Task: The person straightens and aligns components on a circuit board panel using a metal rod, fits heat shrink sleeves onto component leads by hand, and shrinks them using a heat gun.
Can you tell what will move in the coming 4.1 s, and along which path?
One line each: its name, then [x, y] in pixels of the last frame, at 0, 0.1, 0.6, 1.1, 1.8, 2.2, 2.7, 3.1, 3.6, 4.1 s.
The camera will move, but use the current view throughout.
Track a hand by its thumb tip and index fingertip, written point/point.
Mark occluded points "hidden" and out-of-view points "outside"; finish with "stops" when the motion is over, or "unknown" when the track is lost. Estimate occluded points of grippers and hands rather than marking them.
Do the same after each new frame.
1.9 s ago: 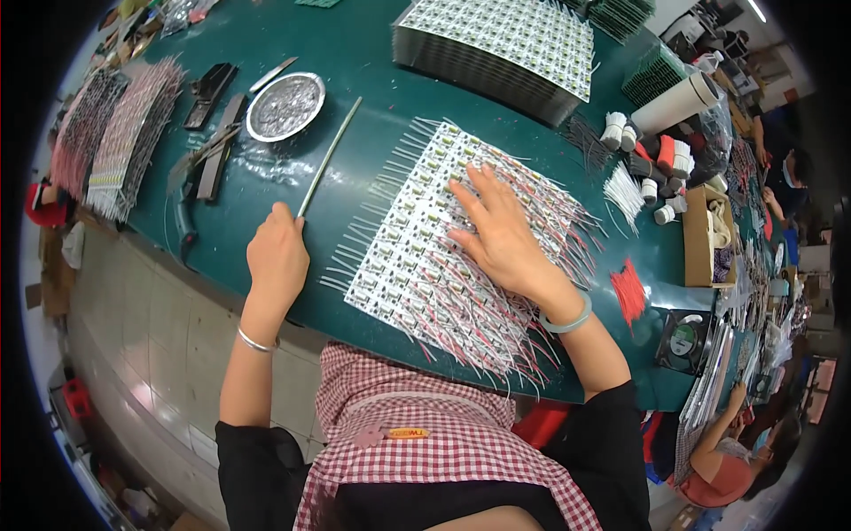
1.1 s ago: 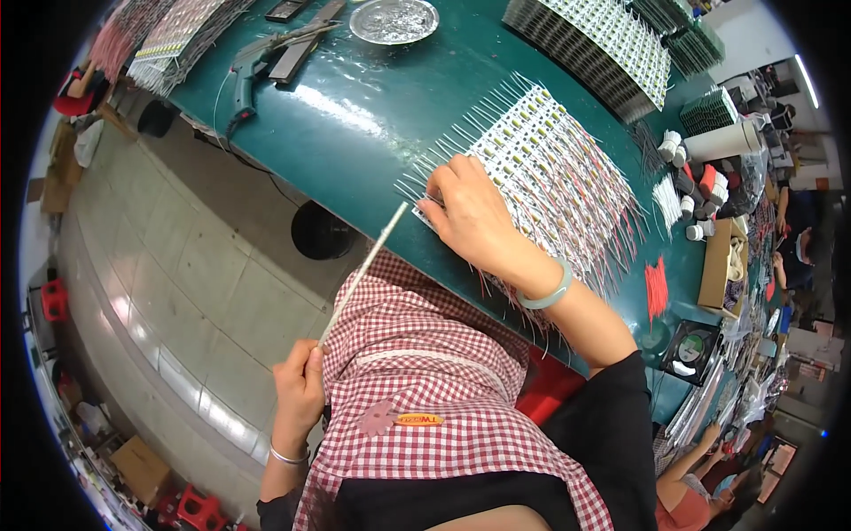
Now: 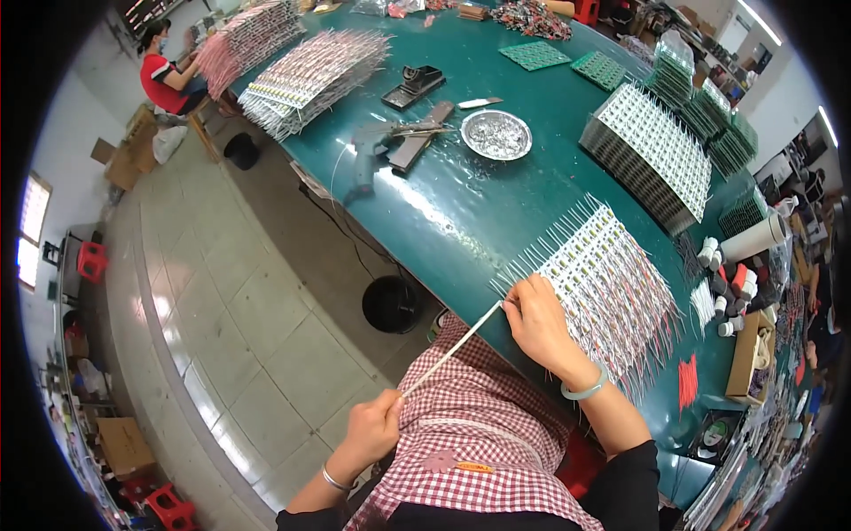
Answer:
thin metal rod: [449, 352] [451, 348] [465, 323] [472, 305] [493, 328] [469, 285] [461, 283] [461, 284] [461, 284] [466, 289]
left hand: [401, 401]/[401, 399] [402, 397]/[403, 395] [423, 373]/[423, 372] [440, 351]/[440, 349] [470, 360]/[475, 348] [434, 345]/[438, 334] [420, 340]/[424, 330] stops
right hand: [508, 304]/[514, 300] [512, 303]/[517, 299] [552, 308]/[560, 282] [547, 314]/[553, 291] [582, 306]/[589, 296] [545, 266]/[547, 262] [540, 271]/[543, 269] [561, 285]/[564, 278] [541, 275]/[537, 271] [534, 282]/[533, 275]

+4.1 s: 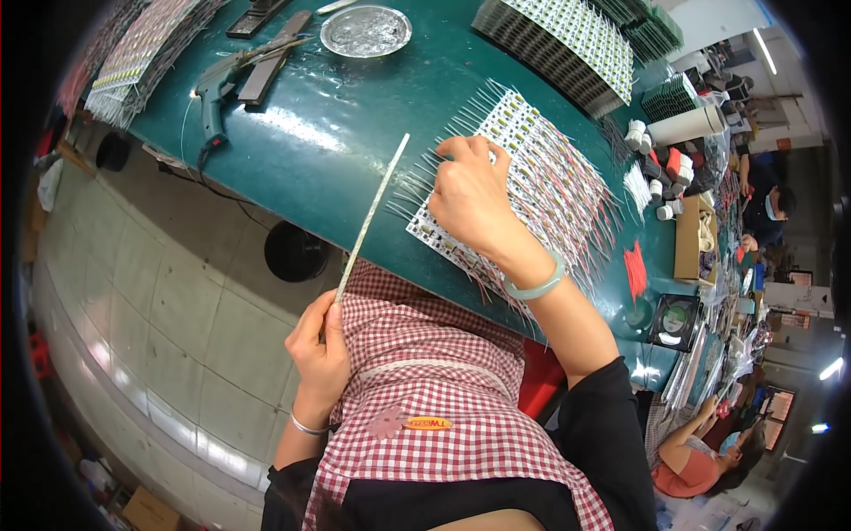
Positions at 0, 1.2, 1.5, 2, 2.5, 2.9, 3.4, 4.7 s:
thin metal rod: [370, 216] [368, 219] [370, 217] [370, 216] [398, 216] [442, 172] [445, 165] [470, 135]
left hand: [335, 306]/[334, 292] [334, 306]/[335, 293] [335, 305]/[336, 294] [334, 305]/[335, 292] [351, 291]/[354, 269] [381, 262]/[395, 228] [380, 254]/[400, 221] [406, 210]/[432, 176]
right hand: [445, 195]/[442, 187] [441, 197]/[441, 195] [440, 196]/[438, 194] [438, 201]/[434, 196] [492, 219]/[498, 212] [511, 220]/[518, 202] [505, 226]/[515, 203] [501, 231]/[512, 204]

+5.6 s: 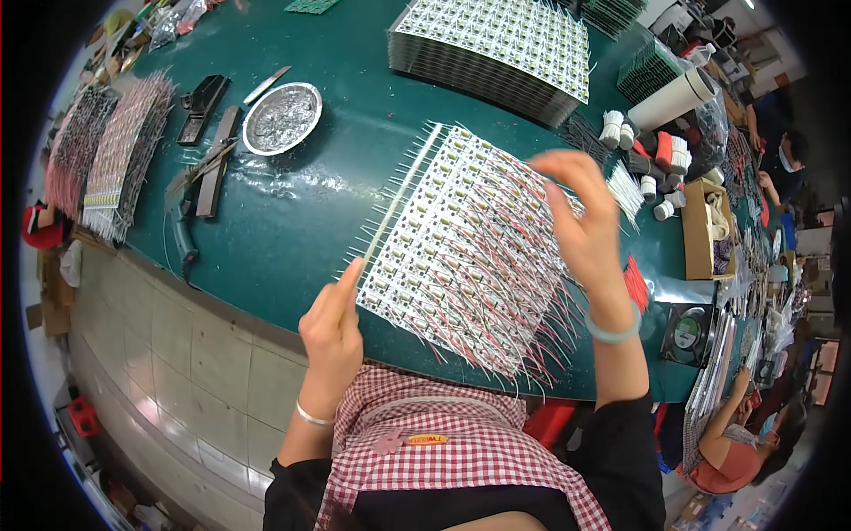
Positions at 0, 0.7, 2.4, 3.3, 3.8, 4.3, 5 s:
thin metal rod: [398, 195] [421, 232] [432, 219] [411, 188] [416, 182] [419, 180] [447, 157]
left hand: [349, 293]/[355, 261] [379, 307]/[393, 277] [371, 313]/[388, 272] [351, 288]/[367, 245] [362, 274]/[377, 237] [366, 276]/[383, 231] [404, 235]/[418, 202]
right hand: [547, 187]/[539, 168] [452, 166]/[448, 175] [470, 168]/[473, 168] [481, 162]/[482, 165] [478, 164]/[479, 167] [478, 165]/[480, 166] [490, 157]/[487, 162]

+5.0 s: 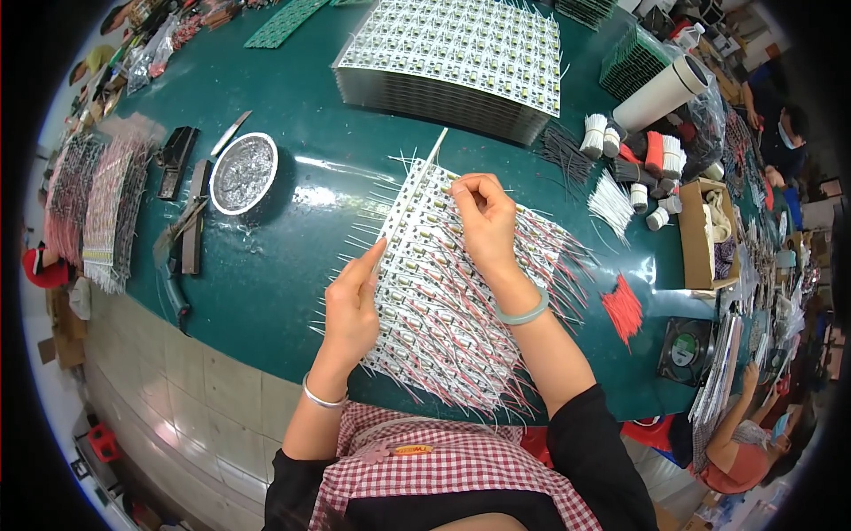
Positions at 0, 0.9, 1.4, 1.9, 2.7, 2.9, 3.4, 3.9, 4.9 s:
thin metal rod: [410, 192] [433, 212] [321, 194] [300, 213] stops
circuit board panel with red and white wires: [448, 280] [448, 280] [448, 280] [451, 286] [458, 295] stops
left hand: [372, 277]/[383, 243] [379, 288]/[395, 248] [308, 276]/[306, 236] [369, 310]/[374, 271] [387, 233]/[398, 190] [388, 235]/[411, 187] [393, 253]/[401, 207] [403, 257]/[427, 207] [410, 312]/[419, 273]
right hand: [456, 186]/[454, 191] [480, 177]/[478, 181] [458, 176]/[447, 171] [476, 201]/[471, 201] [454, 209]/[451, 205] [453, 198]/[446, 190] [461, 199]/[456, 194] [452, 219]/[444, 204] [477, 277]/[457, 245]

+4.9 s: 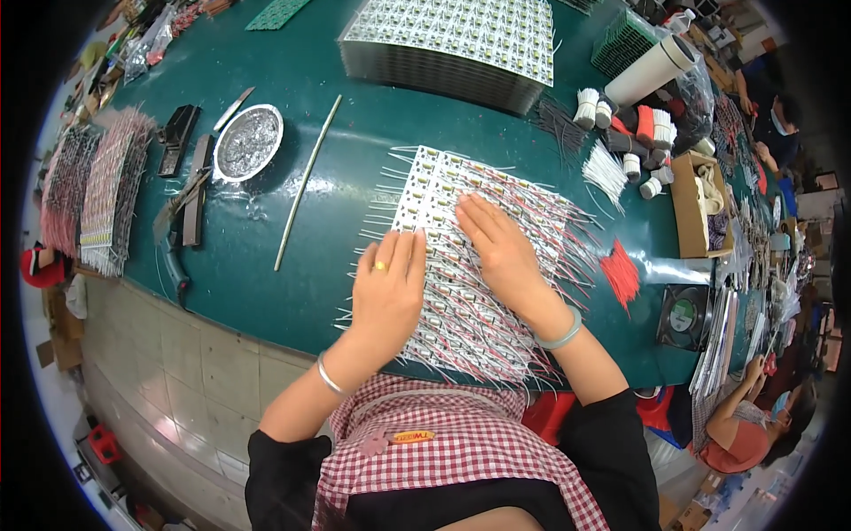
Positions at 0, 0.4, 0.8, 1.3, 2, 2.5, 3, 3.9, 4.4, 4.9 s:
dark green soldering gun: [165, 226] [165, 226] [165, 226] [170, 223] [121, 275] [103, 290] [77, 315] [144, 251] [155, 248] [169, 240]
left hand: [416, 277]/[424, 235] [466, 353]/[448, 294] [388, 350]/[388, 317] [177, 253]/[159, 249] [148, 272]/[143, 265] unknown
right hand: [481, 242]/[462, 210] [491, 242]/[472, 211] [560, 230]/[558, 205] [625, 267]/[630, 252] [624, 264]/[626, 259] [627, 263]/[630, 260] [628, 263]/[629, 259] [641, 261]/[638, 253] [629, 252]/[628, 255] [649, 254]/[643, 251]

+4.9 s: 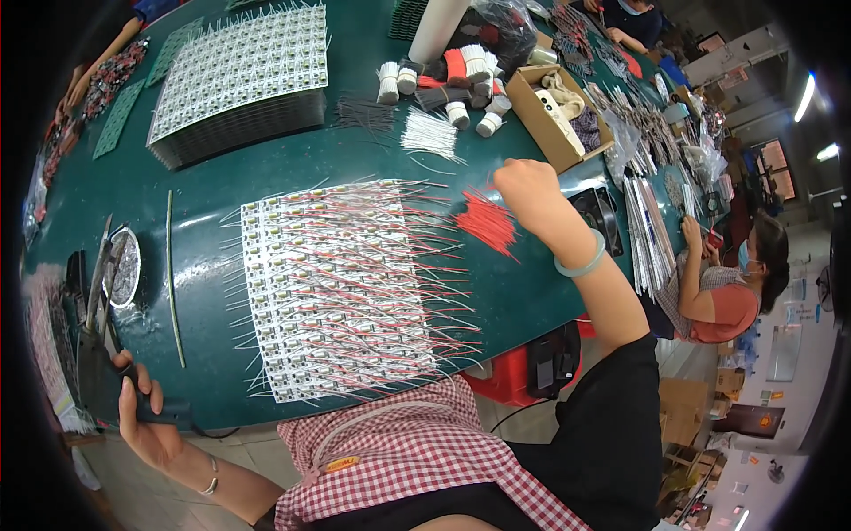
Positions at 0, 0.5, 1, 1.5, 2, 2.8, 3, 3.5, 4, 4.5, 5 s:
dark green soldering gun: [101, 381] [107, 382] [109, 382] [116, 356] [177, 310] [226, 290] [227, 289] [233, 285] [199, 295] [206, 308] hidden
left hand: [126, 382]/[119, 354] [132, 384]/[124, 356] [137, 383]/[127, 356] [148, 369]/[132, 338] [211, 321]/[189, 294] [243, 300]/[234, 292] [243, 299]/[235, 291] [244, 296]/[236, 294] [229, 304]/[214, 286] [234, 316]/[218, 300] unknown
right hand: [513, 190]/[505, 189] [498, 194]/[495, 192] [490, 201]/[489, 200] [491, 189]/[488, 185] [300, 198]/[284, 195] [294, 214]/[280, 207] [293, 212]/[278, 202] [292, 212]/[279, 204] [295, 211]/[278, 203] [294, 217]/[279, 206] [302, 216]/[287, 204]

